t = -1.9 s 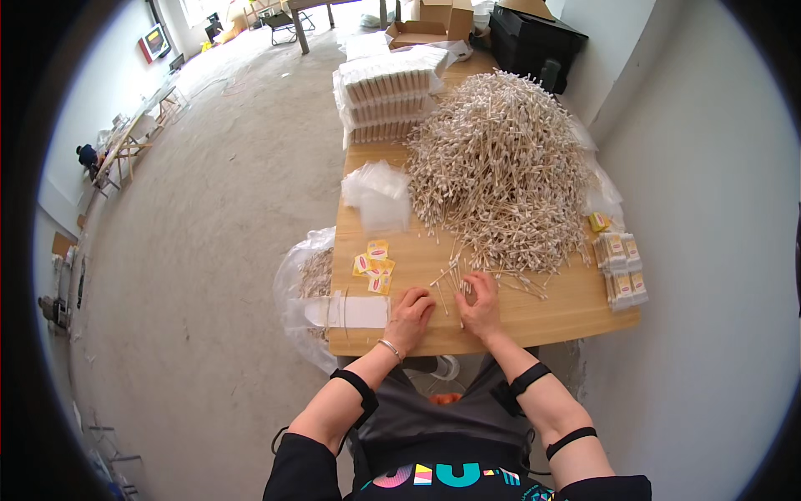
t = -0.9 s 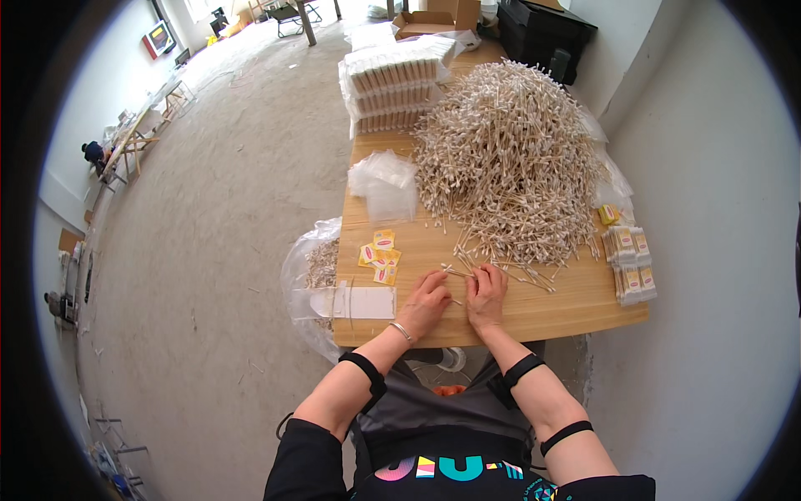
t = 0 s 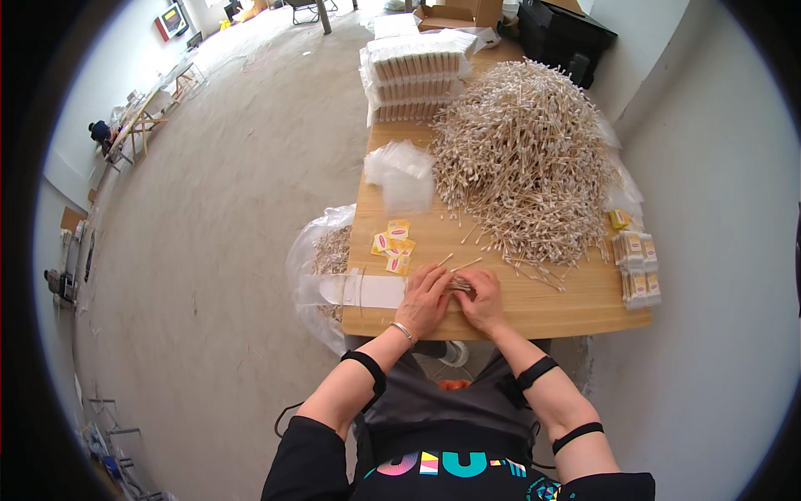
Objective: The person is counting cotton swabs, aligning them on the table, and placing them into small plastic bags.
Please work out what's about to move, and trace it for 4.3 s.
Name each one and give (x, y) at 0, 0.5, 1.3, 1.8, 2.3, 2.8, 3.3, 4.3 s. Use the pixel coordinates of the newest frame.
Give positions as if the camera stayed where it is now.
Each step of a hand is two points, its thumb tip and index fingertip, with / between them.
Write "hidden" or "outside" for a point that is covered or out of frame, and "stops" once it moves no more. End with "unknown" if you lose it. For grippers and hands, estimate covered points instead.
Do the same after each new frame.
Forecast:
bunch of cotton swabs: (459, 284) (456, 287) (447, 285) (453, 288) (449, 274) (442, 287) (431, 289) (437, 294)
left hand: (447, 293)/(450, 275) (445, 290)/(446, 283) (444, 295)/(440, 270) (450, 303)/(447, 275) (469, 293)/(451, 249) (432, 284)/(414, 257) (412, 274)/(409, 259) (410, 274)/(414, 262)
right hand: (458, 291)/(458, 280) (497, 282)/(497, 278) (457, 275)/(448, 272) (466, 267)/(464, 251) (479, 275)/(476, 263) (457, 286)/(464, 259) (424, 316)/(436, 272) unknown

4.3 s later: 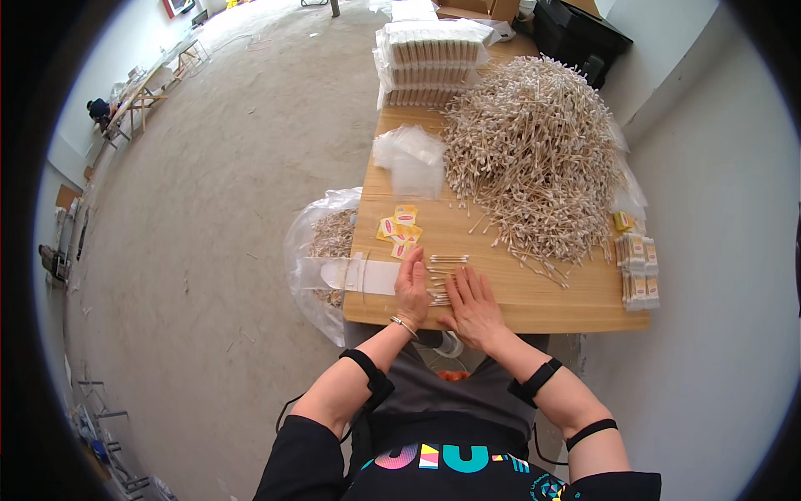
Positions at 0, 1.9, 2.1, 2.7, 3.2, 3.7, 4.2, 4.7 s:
left hand: (416, 262)/(420, 249) (410, 261)/(418, 250) (410, 255)/(420, 244) (415, 260)/(421, 246) (413, 261)/(421, 249) (402, 262)/(414, 251) (430, 319)/(428, 292) (436, 325)/(430, 291)

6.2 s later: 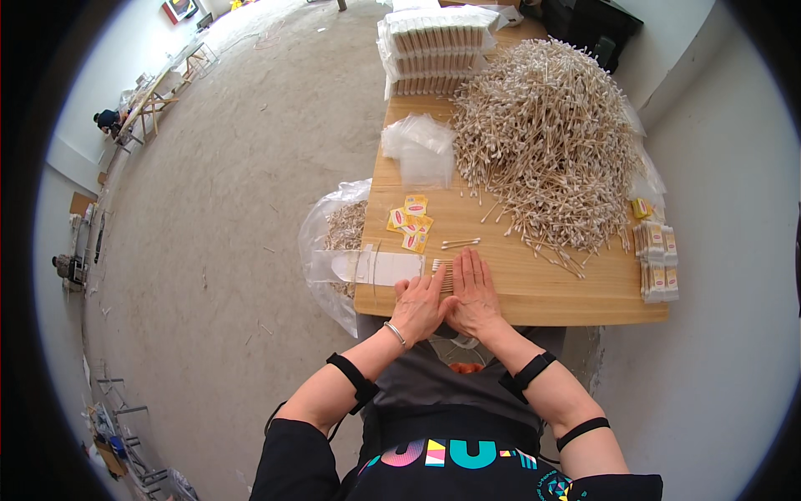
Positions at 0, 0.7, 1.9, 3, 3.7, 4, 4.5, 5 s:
bunch of cotton swabs: (446, 277) (448, 276) (403, 272) (352, 269) (364, 268) stops
small clear plastic bag: (337, 267) (337, 267) (337, 267) (334, 268) (357, 267) stops
left hand: (453, 299)/(441, 266) (443, 292)/(440, 263) (394, 261)/(390, 240) (344, 278)/(334, 240) (350, 254)/(355, 257) stops
right hand: (448, 301)/(460, 258) (441, 301)/(460, 258) (393, 298)/(415, 259) (345, 294)/(368, 251) (395, 225)/(407, 208) (417, 215)/(432, 202) stops

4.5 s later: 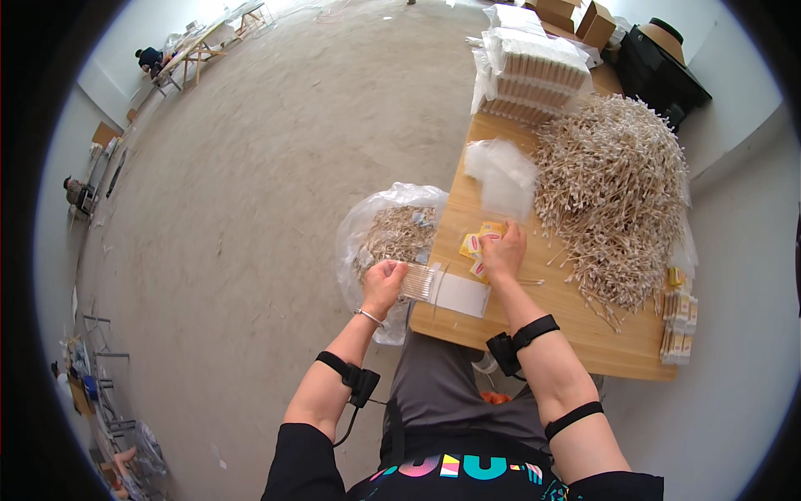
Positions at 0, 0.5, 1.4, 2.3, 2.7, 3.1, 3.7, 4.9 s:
yellow label card: (492, 230) (490, 233) (439, 281) (421, 282) (422, 278) (413, 275) stops
left hand: (404, 263)/(406, 267) (405, 264)/(404, 268) (408, 263)/(407, 268) (409, 262)/(408, 267) (409, 261)/(408, 266) (400, 260)/(402, 264) (507, 313)/(518, 296) (521, 318)/(522, 314)
right hand: (486, 236)/(497, 228) (484, 239)/(494, 231) (448, 276)/(450, 268) (432, 274)/(435, 271) (436, 277)/(441, 274) (529, 285)/(530, 276) (575, 299)/(588, 290) (576, 278)/(577, 254)

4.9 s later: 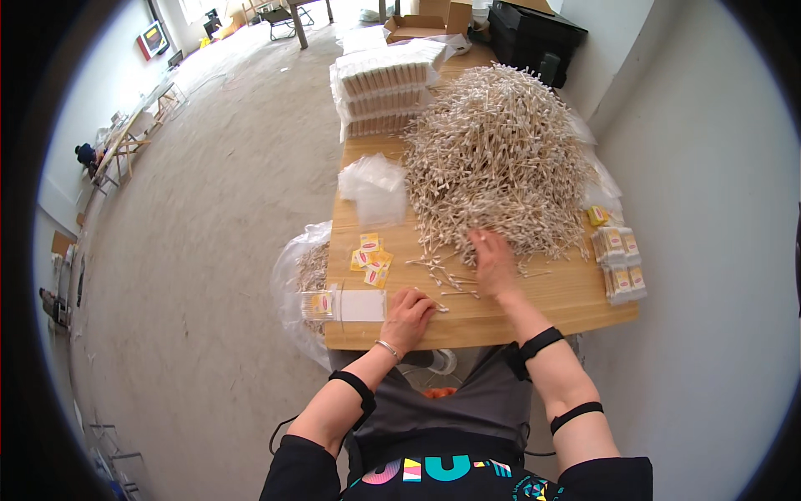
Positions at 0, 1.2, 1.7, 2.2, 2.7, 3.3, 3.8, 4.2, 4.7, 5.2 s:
bunch of cotton swabs: (466, 266) (442, 299) (423, 303) (423, 303) (423, 303) (423, 303) (423, 303) (423, 303) (436, 297) (446, 286)
left hand: (434, 310)/(432, 306) (431, 308)/(429, 303) (419, 298)/(413, 282) (418, 278)/(418, 276) (407, 278)/(411, 278) (286, 262)/(283, 259) (363, 273)/(368, 272) (405, 286)/(411, 291) (429, 306)/(422, 290) (427, 298)/(426, 291)
right hand: (481, 255)/(472, 232) (453, 285)/(448, 277) (440, 270)/(440, 264) (429, 281)/(429, 274) (422, 285)/(420, 286) (426, 293)/(428, 293) (406, 294)/(407, 294) (410, 306)/(413, 306) (453, 305)/(452, 298) (490, 296)/(493, 287)

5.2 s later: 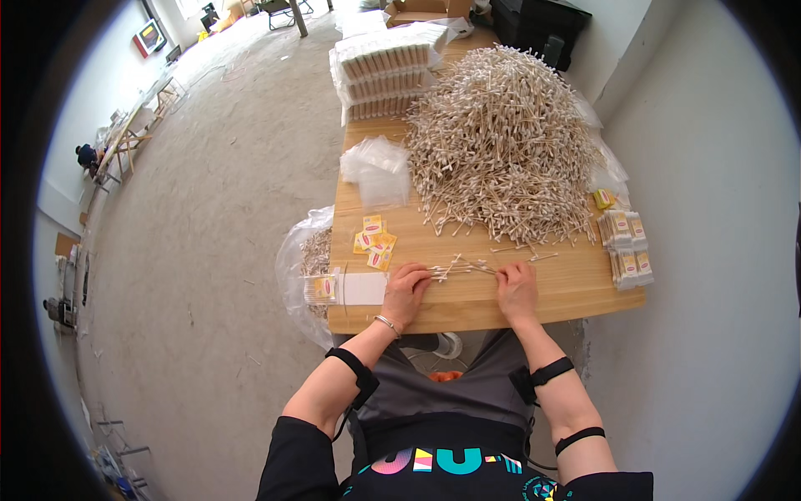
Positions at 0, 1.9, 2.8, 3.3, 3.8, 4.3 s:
bunch of cotton swabs: (448, 269) (439, 279) (429, 277) (437, 277) (418, 280) (418, 299)
left hand: (429, 281)/(428, 274) (435, 286)/(426, 255) (432, 288)/(420, 258) (432, 290)/(432, 267) (404, 273)/(400, 250) (400, 270)/(401, 252)
right hand: (493, 280)/(496, 270) (461, 257)/(459, 252) (435, 257)/(434, 256) (501, 284)/(504, 277) (415, 309)/(429, 265) (416, 331)/(427, 284)

